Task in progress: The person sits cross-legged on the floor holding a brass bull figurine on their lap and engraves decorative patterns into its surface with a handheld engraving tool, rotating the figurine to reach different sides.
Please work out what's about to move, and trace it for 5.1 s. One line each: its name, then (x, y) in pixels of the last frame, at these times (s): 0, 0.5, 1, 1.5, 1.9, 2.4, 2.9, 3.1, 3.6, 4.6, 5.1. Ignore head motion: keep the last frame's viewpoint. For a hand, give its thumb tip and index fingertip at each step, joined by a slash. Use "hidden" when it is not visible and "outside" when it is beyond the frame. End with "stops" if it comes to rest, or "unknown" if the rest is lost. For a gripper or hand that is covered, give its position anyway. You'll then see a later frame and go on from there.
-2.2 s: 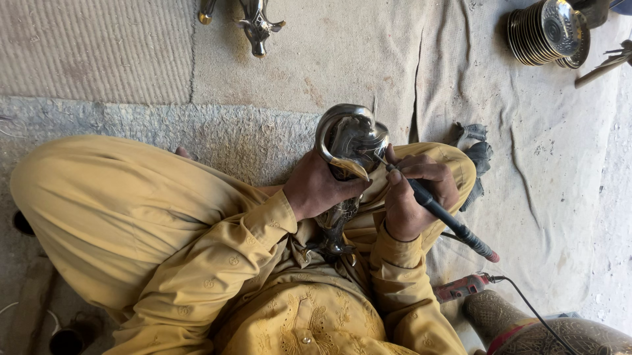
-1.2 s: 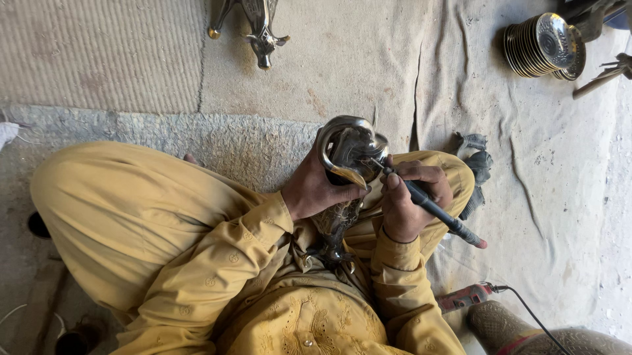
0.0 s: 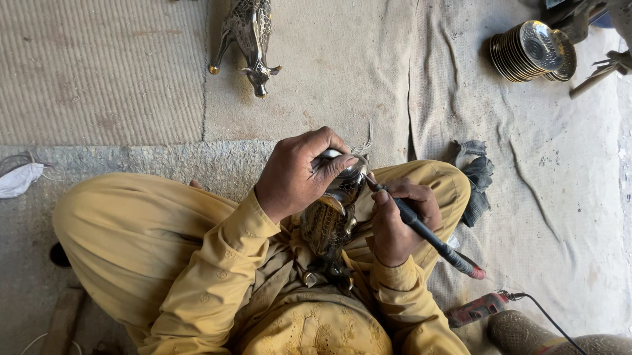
shiny brass bull figurine: (331, 213) (331, 215) (328, 214) (324, 215) (321, 215) (317, 215) (309, 215) (306, 216) (301, 216) (298, 217) (295, 216)
black handheld engraving tool: (420, 228) (423, 224) (420, 225) (415, 226) (415, 228) (408, 230) (400, 233) (398, 231) (393, 233) (381, 234) (376, 232)
left hand: (355, 160)/(341, 154) (353, 160)/(341, 156) (351, 159)/(339, 155) (348, 160)/(336, 154) (346, 159)/(334, 155) (346, 162)/(333, 156) (341, 161)/(330, 156) (338, 160)/(326, 154) (335, 160)/(323, 154) (329, 158)/(318, 154) (327, 158)/(319, 154)
right hand: (385, 191)/(393, 193) (387, 188)/(396, 190) (382, 190)/(391, 192) (376, 191)/(386, 194) (378, 195)/(389, 198) (364, 195)/(376, 198) (361, 198)/(374, 201) (357, 197)/(370, 198) (350, 200)/(364, 200) (340, 199)/(351, 198) (333, 196)/(344, 195)

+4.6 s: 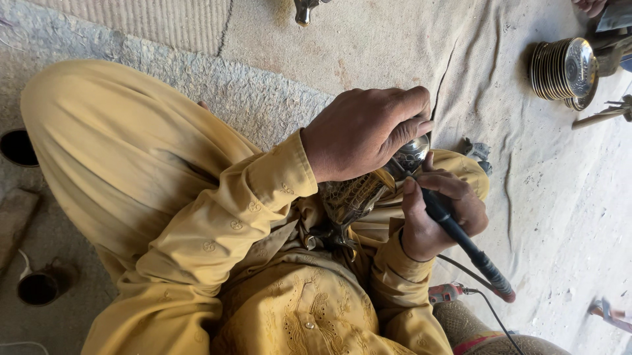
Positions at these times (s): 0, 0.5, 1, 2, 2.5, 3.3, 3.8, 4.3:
shiny brass bull figurine: (362, 184) (358, 182) (359, 182) (379, 162) (375, 144) (357, 134) (374, 141) (377, 137)
black handheld engraving tool: (451, 227) (449, 224) (446, 220) (507, 221) (514, 215) (503, 198) (508, 218) (496, 216)
left hand: (429, 129)/(411, 118) (427, 127)/(412, 120) (428, 125)/(412, 118) (399, 79)/(406, 84) (390, 21)/(394, 32) (380, 107)/(363, 105) (381, 105)/(385, 107) (373, 96)/(396, 105)
right hand: (410, 177)/(423, 178) (405, 171)/(418, 173) (397, 170)/(413, 169) (487, 178)/(495, 180) (491, 167)/(497, 175) (478, 153)/(484, 158) (481, 175)/(487, 180) (472, 178)/(483, 181)

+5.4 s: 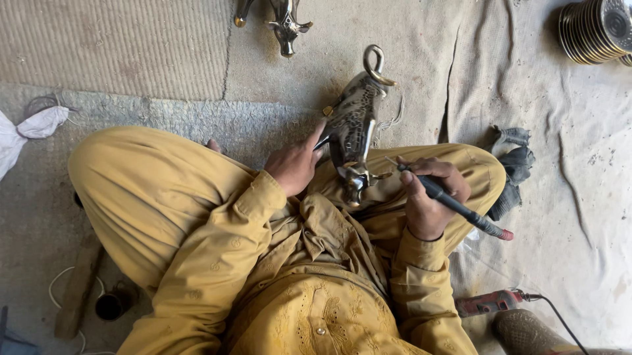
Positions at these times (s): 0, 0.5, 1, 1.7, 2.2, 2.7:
shiny brass bull figurine: (354, 126) (341, 126) stops
black handheld engraving tool: (448, 201) (393, 235) (384, 228) (379, 211) (373, 218) (381, 211)
left hand: (317, 154)/(319, 121) (296, 175)/(294, 154) (313, 175)/(299, 127) (317, 175)/(297, 127) (314, 175)/(297, 128) (319, 176)/(296, 127)
right hand: (408, 173)/(419, 173) (361, 211)/(368, 210) (353, 197)/(362, 197) (347, 185)/(354, 182) (340, 195)/(346, 193) (348, 187)/(354, 184)

